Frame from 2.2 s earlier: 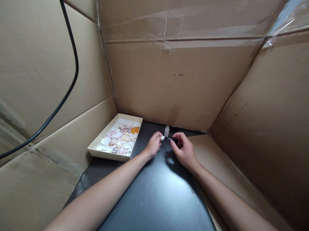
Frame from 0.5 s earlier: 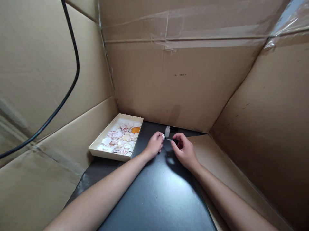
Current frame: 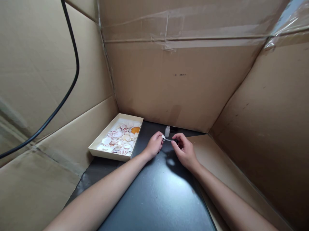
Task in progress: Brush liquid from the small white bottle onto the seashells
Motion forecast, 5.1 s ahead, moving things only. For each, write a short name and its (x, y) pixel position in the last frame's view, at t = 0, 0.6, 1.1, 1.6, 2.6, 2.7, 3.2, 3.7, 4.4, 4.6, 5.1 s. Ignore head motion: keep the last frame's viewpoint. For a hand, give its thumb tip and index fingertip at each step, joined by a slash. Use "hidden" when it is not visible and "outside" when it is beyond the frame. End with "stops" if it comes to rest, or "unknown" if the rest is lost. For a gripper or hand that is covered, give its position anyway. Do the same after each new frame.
black bottle cap with brush: (175, 141) (175, 141) (176, 141) (176, 141) (176, 136) (177, 131) (178, 120) (173, 122) (171, 125) stops
right hand: (173, 141)/(173, 140) (173, 142)/(173, 140) (173, 142)/(173, 140) (173, 142)/(173, 140) (174, 137)/(177, 134) (175, 131)/(177, 128) (177, 121)/(175, 116) (173, 125)/(170, 120) (170, 128)/(167, 123) stops

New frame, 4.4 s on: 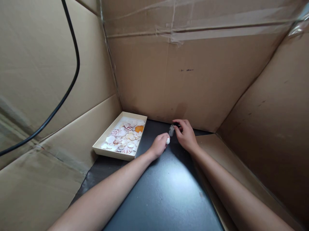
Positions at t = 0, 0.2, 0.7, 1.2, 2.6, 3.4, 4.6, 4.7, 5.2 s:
black bottle cap with brush: (176, 124) (176, 124) (176, 125) (178, 122) (181, 139) (181, 140) (179, 143) stops
right hand: (175, 127)/(172, 122) (175, 127)/(172, 122) (175, 128)/(172, 123) (178, 124)/(176, 120) (179, 139)/(182, 139) (178, 141)/(180, 139) (176, 144)/(175, 142) stops

